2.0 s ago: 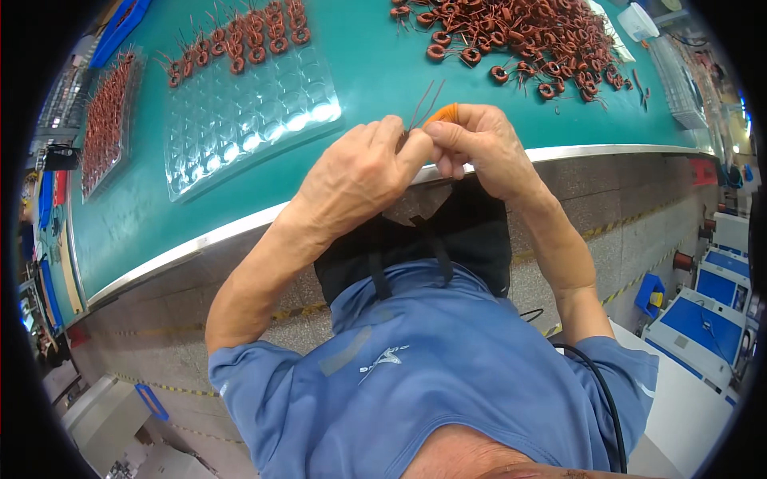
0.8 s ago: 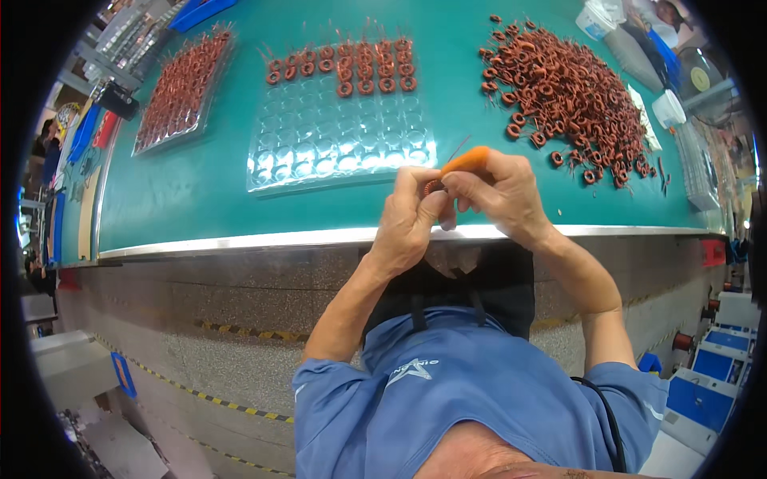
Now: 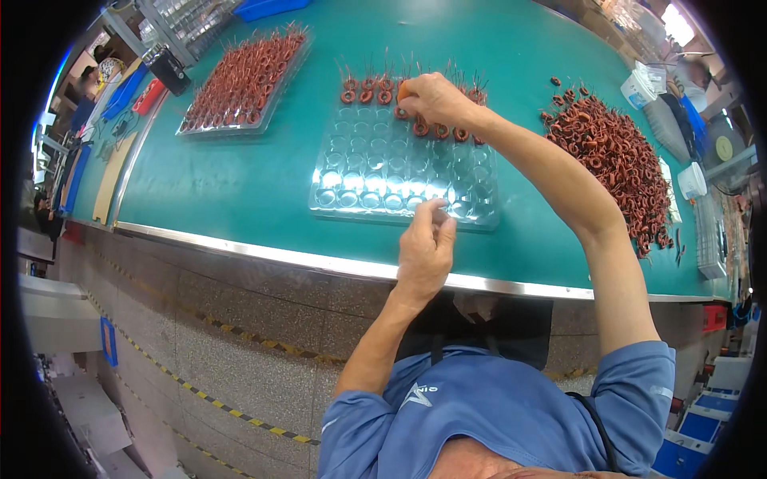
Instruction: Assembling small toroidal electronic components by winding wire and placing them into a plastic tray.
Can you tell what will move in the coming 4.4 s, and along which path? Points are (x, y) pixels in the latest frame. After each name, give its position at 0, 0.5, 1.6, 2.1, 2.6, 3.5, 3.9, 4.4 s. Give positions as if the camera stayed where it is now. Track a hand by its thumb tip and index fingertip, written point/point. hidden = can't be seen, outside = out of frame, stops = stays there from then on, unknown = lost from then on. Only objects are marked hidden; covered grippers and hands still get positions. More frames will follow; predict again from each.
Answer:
copper-wound toroidal coil: hidden hidden (536, 197) (537, 213) (569, 244) (553, 249) (551, 266) (544, 280)
left hand: (450, 220)/(443, 204) (445, 216)/(442, 207) (543, 204)/(536, 184) (543, 224)/(547, 200) (579, 244)/(576, 242) (567, 255)/(563, 248) (567, 271)/(561, 261) (554, 281)/(552, 271)
right hand: (402, 104)/(403, 101) (524, 110)/(519, 88) (547, 206)/(550, 179) (560, 209)/(547, 206) (598, 249)/(596, 241) (595, 247)/(580, 244) (587, 251)/(574, 248) (585, 262)/(573, 256)

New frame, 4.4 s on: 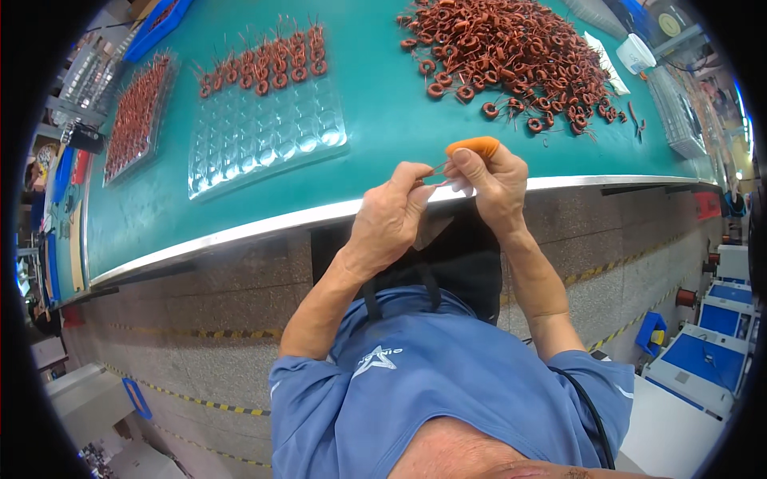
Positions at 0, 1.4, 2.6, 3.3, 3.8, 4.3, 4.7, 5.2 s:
copper-wound toroidal coil: (416, 186) (408, 182) (409, 186) (392, 173) (383, 186) (338, 179) (232, 91) (246, 99)
left hand: (427, 183)/(428, 173) (420, 178)/(432, 179) (408, 204)/(408, 182) (400, 183)/(400, 158) (395, 188)/(380, 153) (338, 173)/(354, 164) (327, 175)/(300, 155) (328, 178)/(313, 158)
right hand: (461, 148)/(449, 147) (475, 136)/(462, 139) (427, 171)/(427, 180) (422, 158)/(417, 160) (393, 172)/(394, 162) (343, 172)/(347, 167) (237, 71)/(243, 76) (250, 67)/(265, 63)

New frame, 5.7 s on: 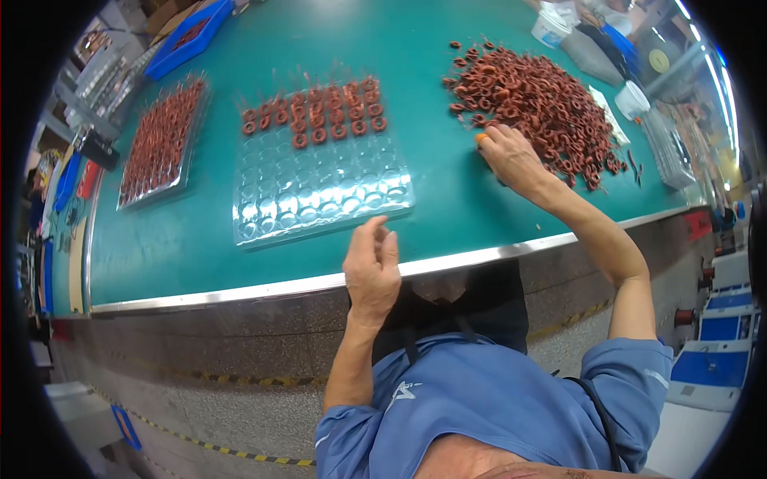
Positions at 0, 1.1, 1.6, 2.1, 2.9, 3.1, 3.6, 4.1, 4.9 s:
copper-wound toroidal coil: hidden hidden hidden (448, 197) (452, 213) (449, 223) (454, 232) (455, 237) (468, 238)
left hand: (394, 234)/(386, 219) (459, 187)/(473, 198) (482, 211)/(486, 208) (454, 188)/(467, 184) (471, 220)/(466, 203) (459, 217)/(458, 221) (476, 233)/(477, 224) (471, 235)/(469, 235) (469, 262)/(468, 241)
right hand: (483, 152)/(484, 143) (485, 220)/(482, 205) (492, 209)/(494, 200) (485, 185)/(482, 184) (498, 195)/(477, 205) (491, 200)/(477, 204) (497, 226)/(493, 223) (485, 215)/(479, 210) (484, 222)/(478, 236)

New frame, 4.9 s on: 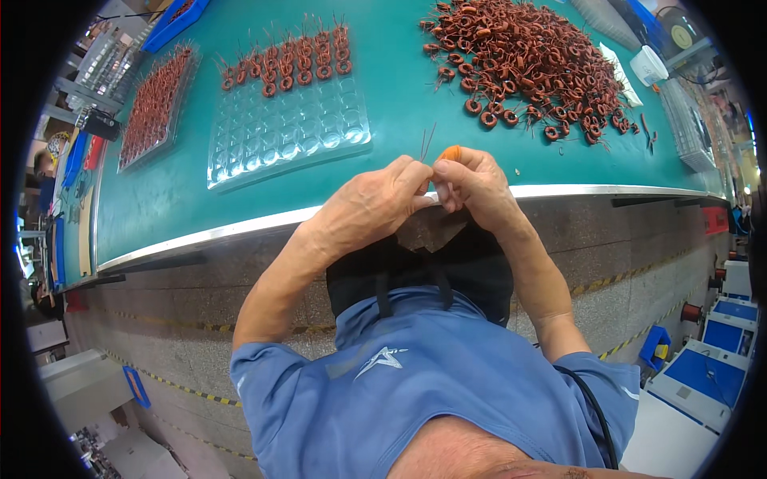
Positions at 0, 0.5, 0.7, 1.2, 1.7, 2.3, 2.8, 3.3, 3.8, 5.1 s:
copper-wound toroidal coil: (425, 177) (437, 177) (428, 172) (426, 171) (404, 171) (254, 81) stops
left hand: (424, 202)/(423, 179) (441, 182)/(441, 166) (430, 168)/(432, 149) (424, 166)/(435, 158) (411, 167)/(412, 159) (347, 159)/(340, 145) (350, 160)/(345, 147) (339, 161)/(341, 153) (337, 161)/(340, 152) (419, 134)/(414, 103)
right hand: (440, 159)/(436, 174) (462, 153)/(457, 164) (454, 158)/(450, 166) (431, 157)/(433, 155) (414, 158)/(420, 138) (248, 70)/(250, 66) (264, 44)/(265, 31) outside (436, 22)/(436, 19) (423, 97)/(414, 104)

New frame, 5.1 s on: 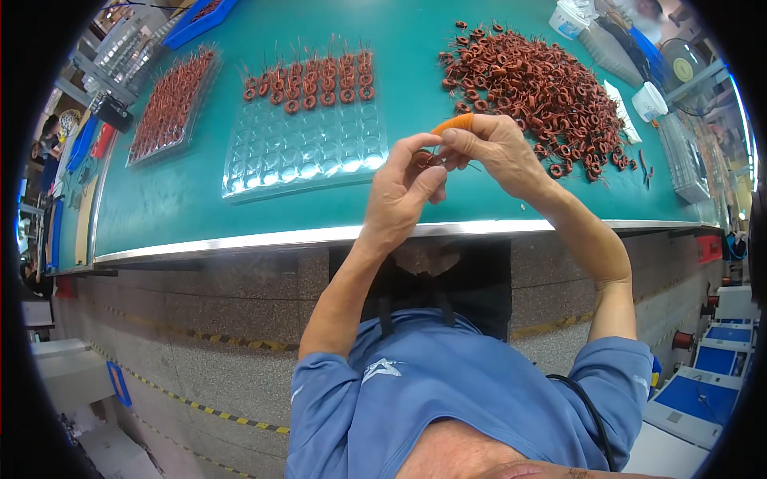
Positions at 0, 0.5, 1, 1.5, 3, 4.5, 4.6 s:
copper-wound toroidal coil: (423, 159) (404, 161) (391, 157) (408, 168) (420, 194) stops
left hand: (441, 167)/(438, 137) (422, 162)/(419, 146) (407, 154)/(409, 145) (424, 173)/(421, 153) (432, 190)/(436, 189) (435, 197)/(430, 181) (434, 196)/(428, 180)
right hand: (447, 133)/(436, 138) (451, 164)/(452, 154) (441, 149)/(435, 144) (459, 153)/(443, 165) (475, 172)/(464, 173) (448, 194)/(448, 189) (447, 195)/(447, 190)

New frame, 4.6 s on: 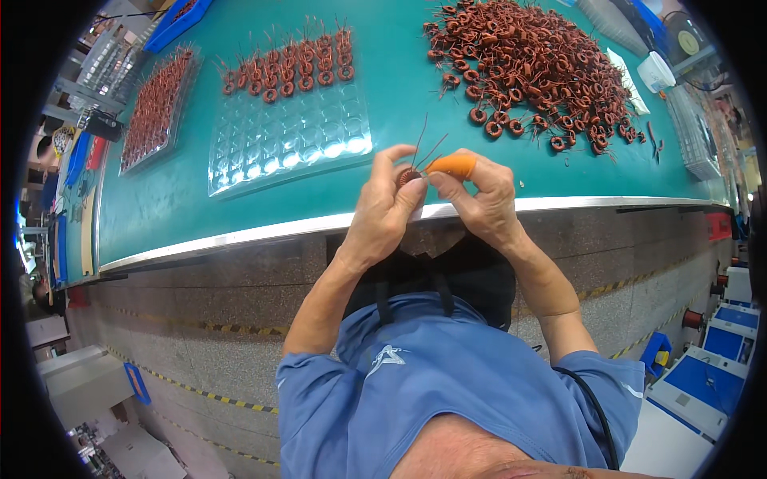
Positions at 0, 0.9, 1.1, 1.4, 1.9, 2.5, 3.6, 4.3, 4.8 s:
copper-wound toroidal coil: (409, 180) (408, 165) (401, 172) (386, 172) (287, 107) (254, 102) stops
copper-wound toroidal coil: hidden hidden hidden hidden hidden hidden hidden (393, 17) (364, 143)
left hand: (420, 178)/(415, 160) (405, 161)/(416, 156) (402, 167)/(415, 164) (390, 167)/(399, 158) (327, 168)/(312, 149) (335, 168)/(328, 152) (324, 174)/(326, 167) (326, 170)/(329, 161) (346, 132)/(375, 129)
right hand: (434, 177)/(434, 170) (416, 144)/(416, 149) (430, 130)/(417, 150) (430, 130)/(422, 131) (297, 81)/(296, 73) (266, 53)/(265, 39) (431, 3)/outside (400, 11)/(388, 5) (392, 168)/(358, 108)

